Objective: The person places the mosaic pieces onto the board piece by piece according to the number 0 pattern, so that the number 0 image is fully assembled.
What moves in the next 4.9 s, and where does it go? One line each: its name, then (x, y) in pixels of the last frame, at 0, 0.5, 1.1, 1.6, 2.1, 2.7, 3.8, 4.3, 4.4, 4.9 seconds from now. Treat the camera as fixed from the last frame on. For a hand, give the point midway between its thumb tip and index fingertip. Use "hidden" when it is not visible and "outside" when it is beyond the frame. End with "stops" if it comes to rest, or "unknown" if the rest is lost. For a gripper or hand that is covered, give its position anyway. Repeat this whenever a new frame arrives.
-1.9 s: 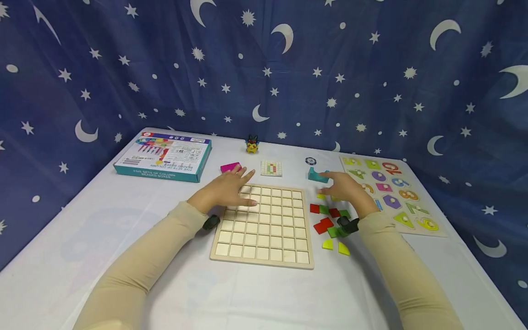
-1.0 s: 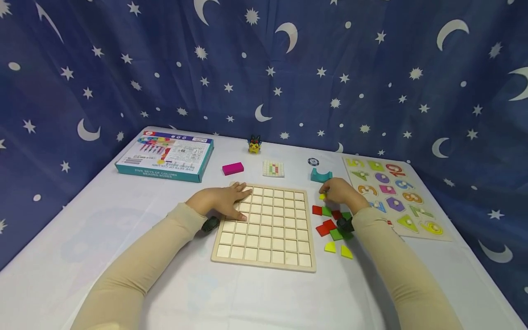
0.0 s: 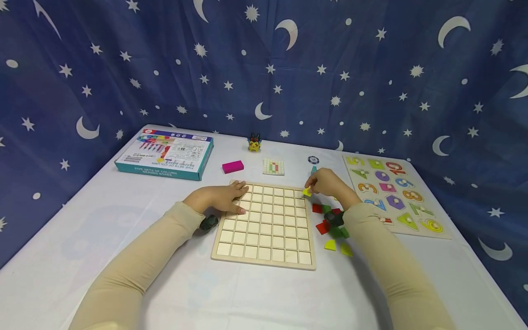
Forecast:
yellow quarter-circle tile: (307, 192) (273, 196) (258, 197) stops
yellow quarter-circle tile: hidden (338, 197) (338, 197) (338, 197) (338, 197) (338, 197) (336, 198) (318, 196) (312, 196) (287, 194)
right hand: (307, 190) (273, 193) (257, 195) (255, 198) (283, 194) (336, 195) (334, 199) (316, 194) (310, 193) (285, 192)

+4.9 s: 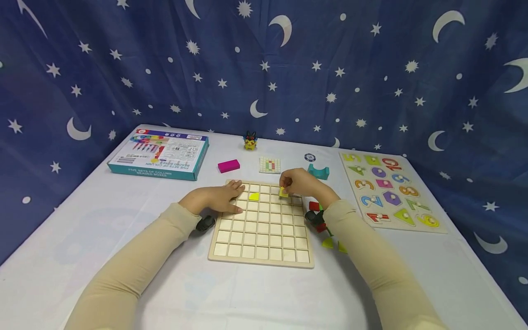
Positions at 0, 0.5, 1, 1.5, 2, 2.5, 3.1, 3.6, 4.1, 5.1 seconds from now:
red square tile: (314, 206) (314, 206) (314, 206) (314, 206) (314, 206) (313, 205) (294, 196) (266, 196) stops
right hand: (282, 191) (271, 197) (272, 194) (290, 194) (310, 202) (311, 205) (291, 191) (264, 191) (261, 194) (320, 207)

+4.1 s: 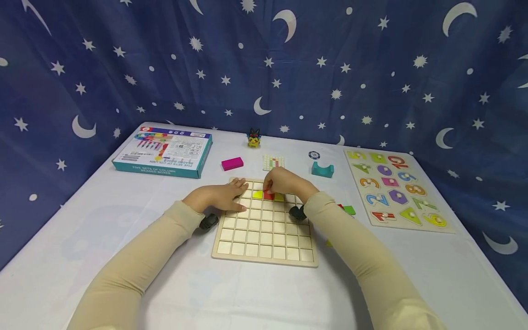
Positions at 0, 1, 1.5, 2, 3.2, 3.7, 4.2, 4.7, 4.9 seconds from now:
red square tile: (339, 210) (339, 210) (339, 207) (321, 201) (279, 205) stops
right hand: (265, 192) (324, 206) (334, 207) (318, 199) (277, 203) (314, 211) (326, 219) (329, 217) (329, 214)

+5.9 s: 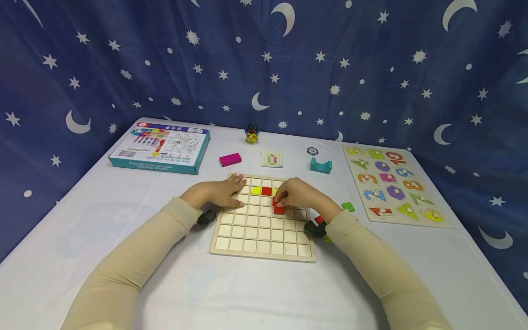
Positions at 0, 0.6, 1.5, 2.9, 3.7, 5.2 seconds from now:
red square tile: (319, 220) (319, 220) (321, 220) (315, 213) (280, 221) (277, 222)
right hand: (276, 205) (280, 208) (320, 222) (313, 209) (278, 217) (330, 229)

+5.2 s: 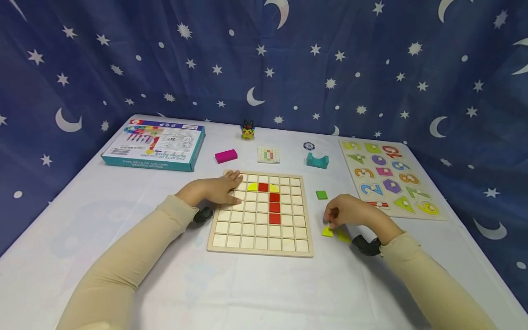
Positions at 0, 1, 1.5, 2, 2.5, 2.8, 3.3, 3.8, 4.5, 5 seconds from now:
yellow quarter-circle tile: (343, 237) (344, 236) (330, 222) (298, 218) (277, 227) (273, 230) stops
right hand: (327, 225) (338, 239) (325, 225) (298, 219) (277, 225) (272, 228) (271, 229) (294, 221) (331, 221) (328, 221)

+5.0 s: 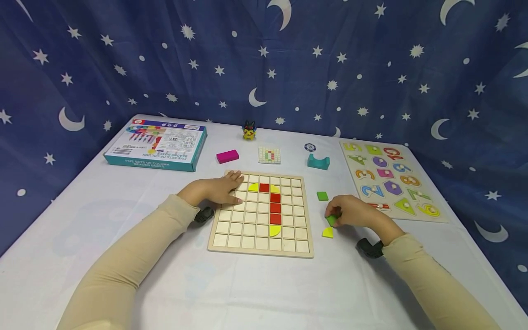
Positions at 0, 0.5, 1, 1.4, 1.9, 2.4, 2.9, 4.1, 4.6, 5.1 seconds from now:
green square tile: (332, 220) (332, 222) (312, 214) (285, 214) (265, 225) (262, 230) stops
yellow quarter-circle tile: (328, 233) (328, 233) (328, 233) (328, 233) (328, 233) (328, 233) (328, 233) (325, 228) (316, 215) (285, 208)
right hand: (329, 222) (329, 217) (310, 211) (283, 212) (262, 221) (259, 227) (281, 220) (324, 232) (315, 218) (284, 211)

